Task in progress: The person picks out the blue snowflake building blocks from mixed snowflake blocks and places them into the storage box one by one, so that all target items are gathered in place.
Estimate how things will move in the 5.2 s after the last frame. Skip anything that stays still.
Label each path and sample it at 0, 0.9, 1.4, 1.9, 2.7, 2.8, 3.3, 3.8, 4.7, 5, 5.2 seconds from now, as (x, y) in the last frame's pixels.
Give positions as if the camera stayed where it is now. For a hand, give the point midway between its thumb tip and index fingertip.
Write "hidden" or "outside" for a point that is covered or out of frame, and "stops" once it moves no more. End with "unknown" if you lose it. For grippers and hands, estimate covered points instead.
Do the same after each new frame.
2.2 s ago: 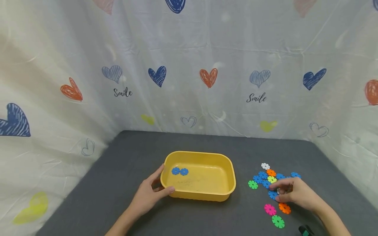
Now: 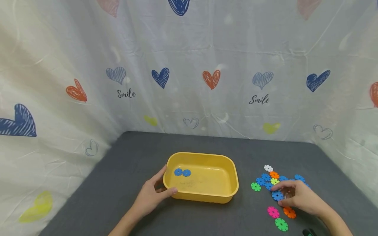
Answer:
blue snowflake block: (278, 195) (277, 192) (277, 189) (275, 188) (272, 187) (272, 187) (270, 187) (267, 187) (264, 186) stops
right hand: (273, 197) (273, 194) (273, 191) (270, 190) (267, 188) (267, 188) (265, 188) (262, 187) (259, 187) stops

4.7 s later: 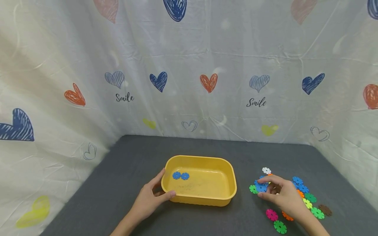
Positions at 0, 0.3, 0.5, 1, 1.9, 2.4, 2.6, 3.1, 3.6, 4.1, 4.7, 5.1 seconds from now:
blue snowflake block: (262, 188) (260, 187) (259, 187) (258, 186) (254, 184) (241, 184) (234, 182) (219, 177) (207, 176) (198, 172) (196, 172) (194, 174)
right hand: (257, 189) (255, 189) (254, 189) (253, 188) (249, 185) (236, 183) (230, 182) (214, 178) (202, 177) (194, 173) (192, 173) (190, 175)

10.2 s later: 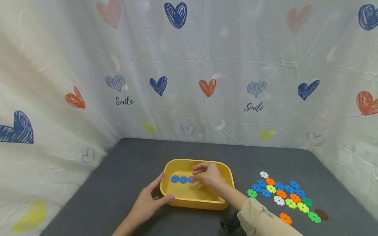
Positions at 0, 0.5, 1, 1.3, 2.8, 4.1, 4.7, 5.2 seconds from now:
right hand: (191, 175) (199, 174) (213, 174) (229, 176) (264, 192) stops

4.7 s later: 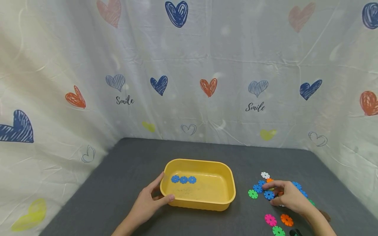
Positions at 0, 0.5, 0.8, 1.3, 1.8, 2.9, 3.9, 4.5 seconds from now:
blue snowflake block: (269, 195) (269, 195) (270, 189) (270, 189) (269, 191) (268, 188) (262, 188) (258, 190)
right hand: (266, 196) (265, 195) (265, 190) (264, 190) (263, 192) (262, 187) (258, 187) (254, 190)

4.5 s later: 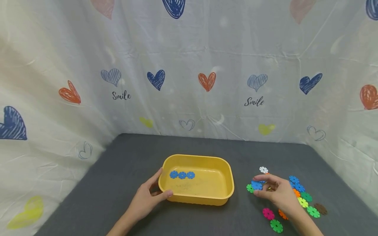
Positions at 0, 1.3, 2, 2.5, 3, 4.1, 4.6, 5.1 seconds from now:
blue snowflake block: (257, 186) (247, 185) (241, 182) (232, 179) (216, 179) (202, 176) stops
right hand: (252, 185) (243, 185) (235, 180) (227, 178) (211, 179) (197, 177) stops

